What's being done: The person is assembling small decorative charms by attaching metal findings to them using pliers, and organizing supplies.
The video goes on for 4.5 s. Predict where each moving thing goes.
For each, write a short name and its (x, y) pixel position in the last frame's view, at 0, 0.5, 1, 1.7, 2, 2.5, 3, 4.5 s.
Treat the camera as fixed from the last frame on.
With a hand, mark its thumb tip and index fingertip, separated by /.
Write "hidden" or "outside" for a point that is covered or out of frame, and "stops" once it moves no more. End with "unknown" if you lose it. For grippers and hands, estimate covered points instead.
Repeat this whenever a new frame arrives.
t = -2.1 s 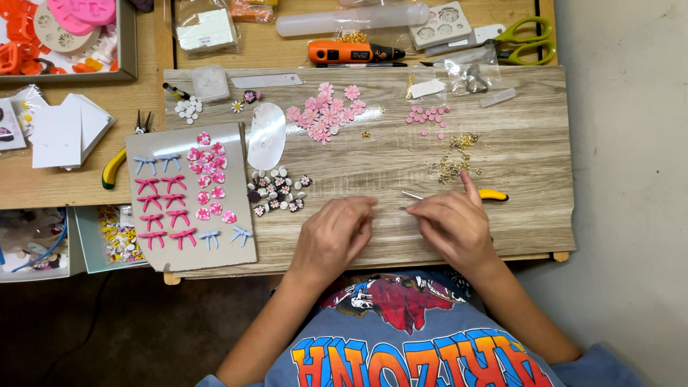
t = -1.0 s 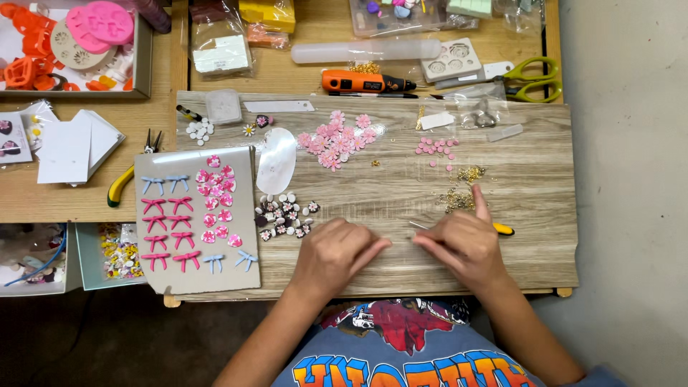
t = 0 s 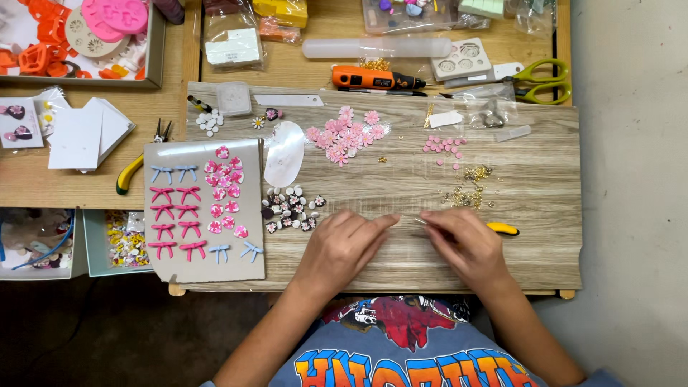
left hand: (391, 235)/(390, 230) (394, 235)/(393, 230) (408, 231)/(419, 214) (411, 237)/(422, 219) (410, 237)/(421, 219) (433, 223)/(447, 202) (455, 196)/(470, 174) outside
right hand: (422, 233)/(421, 224) (424, 231)/(422, 223) (441, 229)/(439, 221) (445, 233)/(444, 226) (444, 235)/(441, 229) (474, 229)/(473, 218) (491, 203)/(491, 192) (530, 6)/outside

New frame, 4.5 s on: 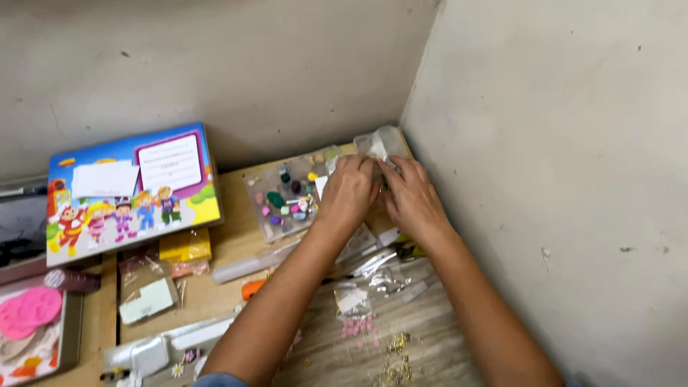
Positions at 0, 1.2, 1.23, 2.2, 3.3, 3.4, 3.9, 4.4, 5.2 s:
small clear zip bag with label: hidden (378, 146) (378, 146) (357, 386) outside outside outside outside outside
left hand: (378, 186)/(375, 163) (386, 171)/(382, 153) (386, 169)/(382, 154) outside/(337, 380) outside outside outside outside outside
right hand: (385, 195)/(380, 163) (395, 158)/(383, 147) (395, 157)/(383, 146) (381, 352)/(390, 345) (383, 381)/(389, 375) (383, 383)/(386, 375) outside outside outside

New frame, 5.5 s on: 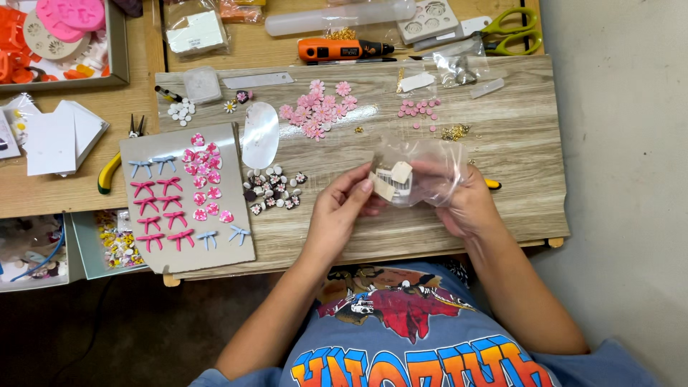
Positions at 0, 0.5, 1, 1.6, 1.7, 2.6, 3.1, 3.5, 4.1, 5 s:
small clear zip bag with label: (416, 175) (419, 179) (419, 182) (423, 192) (418, 195) (384, 195) (374, 192) (371, 203) (370, 211) (384, 207)
small bunch of gold pins: hidden hidden hidden hidden hidden hidden (413, 165) (402, 138) (383, 148) (381, 144)
left hand: (368, 185)/(364, 161) (377, 186)/(374, 166) (380, 189)/(375, 175) (383, 197)/(380, 183) (385, 203)/(372, 171) (377, 214)/(368, 190) (361, 216)/(354, 195) (354, 222)/(351, 201) (352, 227)/(349, 204) (371, 217)/(379, 199)
right hand: (415, 182)/(416, 156) (413, 182)/(416, 166) (423, 189)/(407, 171) (407, 192)/(412, 182) (405, 196)/(414, 186) (407, 179)/(411, 177) (426, 152)/(426, 154) (419, 132)/(420, 131) (393, 134)/(395, 132) (400, 215)/(396, 211)

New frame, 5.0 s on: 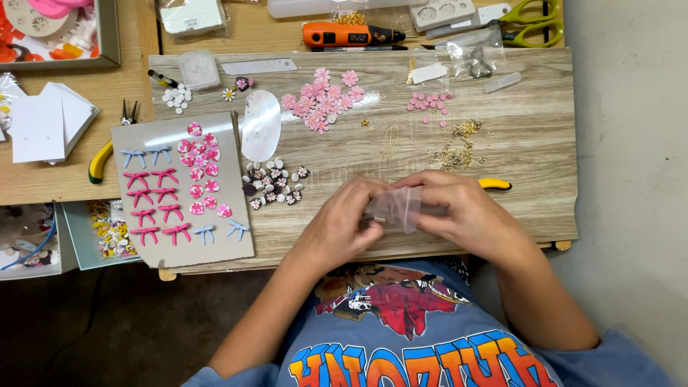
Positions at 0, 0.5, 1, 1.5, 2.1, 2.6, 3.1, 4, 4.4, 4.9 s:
small clear zip bag with label: (391, 207) (414, 183) (415, 189) (421, 197) (431, 218) (412, 206) (403, 206) (374, 203) (371, 208) (371, 214)
small bunch of gold pins: hidden hidden hidden hidden hidden hidden hidden (427, 146) (396, 142) (391, 144)
left hand: (377, 217)/(386, 198) (372, 193)/(369, 167) (379, 194)/(380, 176) (385, 207)/(391, 190) (401, 228)/(402, 189) (379, 217)/(375, 197) (374, 207)/(370, 193) (358, 214)/(360, 194) (354, 218)/(357, 201) (354, 221)/(358, 204)
right hand: (407, 216)/(404, 211) (422, 189)/(407, 175) (407, 198)/(401, 189) (402, 195)/(411, 187) (417, 220)/(421, 208) (419, 194)/(427, 186) (425, 191)/(435, 187) (438, 134)/(442, 133) (409, 136)/(409, 134) (407, 137)/(402, 130)

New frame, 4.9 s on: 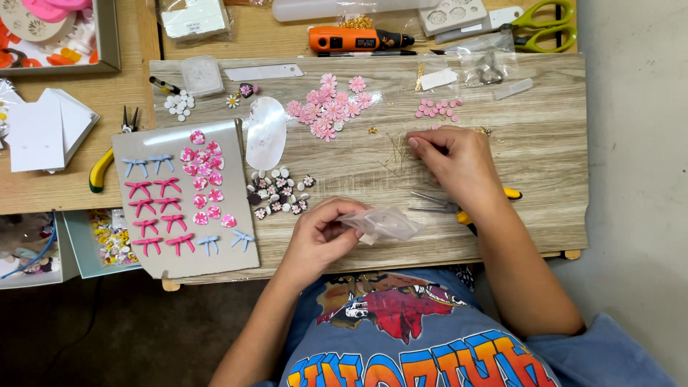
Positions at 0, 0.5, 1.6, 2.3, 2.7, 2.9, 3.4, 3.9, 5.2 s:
small clear zip bag with label: (380, 224) (386, 208) (383, 215) (393, 208) (393, 210) (392, 208) (389, 212) (354, 190) (390, 220)
left hand: (362, 231)/(366, 214) (365, 222)/(366, 202) (359, 226)/(369, 210) (379, 228)/(373, 199) (389, 226)/(387, 224) (387, 222)/(387, 219) (380, 213)/(373, 211) (345, 199)/(346, 190) (383, 219)/(385, 207)
right hand: (416, 144)/(410, 137) (418, 182)/(417, 170) (404, 214)/(415, 210) (418, 206)/(425, 199) (405, 208)/(413, 197) (409, 203)/(415, 193) (419, 210)/(426, 203) (416, 163)/(416, 160) (423, 213)/(414, 204)

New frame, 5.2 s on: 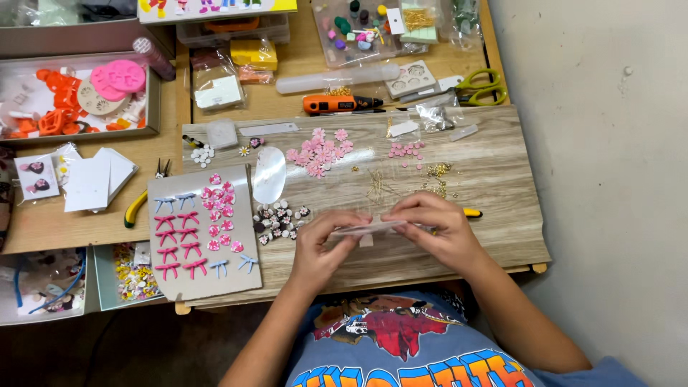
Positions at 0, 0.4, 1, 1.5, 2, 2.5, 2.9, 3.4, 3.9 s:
small clear zip bag with label: (368, 230) (371, 238) (430, 184) (509, 164) (514, 164) (512, 159) (512, 152) (504, 157) (503, 154)
left hand: (363, 231)/(364, 221) (360, 237)/(368, 229) (409, 175)/(428, 161) (494, 148)/(502, 130) (490, 175)/(495, 166) (487, 181)/(490, 164) (498, 151)/(496, 145) (482, 158)/(484, 152) (481, 150)/(481, 150)
right hand: (393, 223)/(385, 215) (396, 225)/(385, 219) (446, 187)/(439, 179) (525, 167)/(534, 148) (501, 181)/(508, 164) (504, 180)/(507, 165) (510, 156)/(522, 154) (506, 166)/(506, 159) (503, 160)/(503, 154)

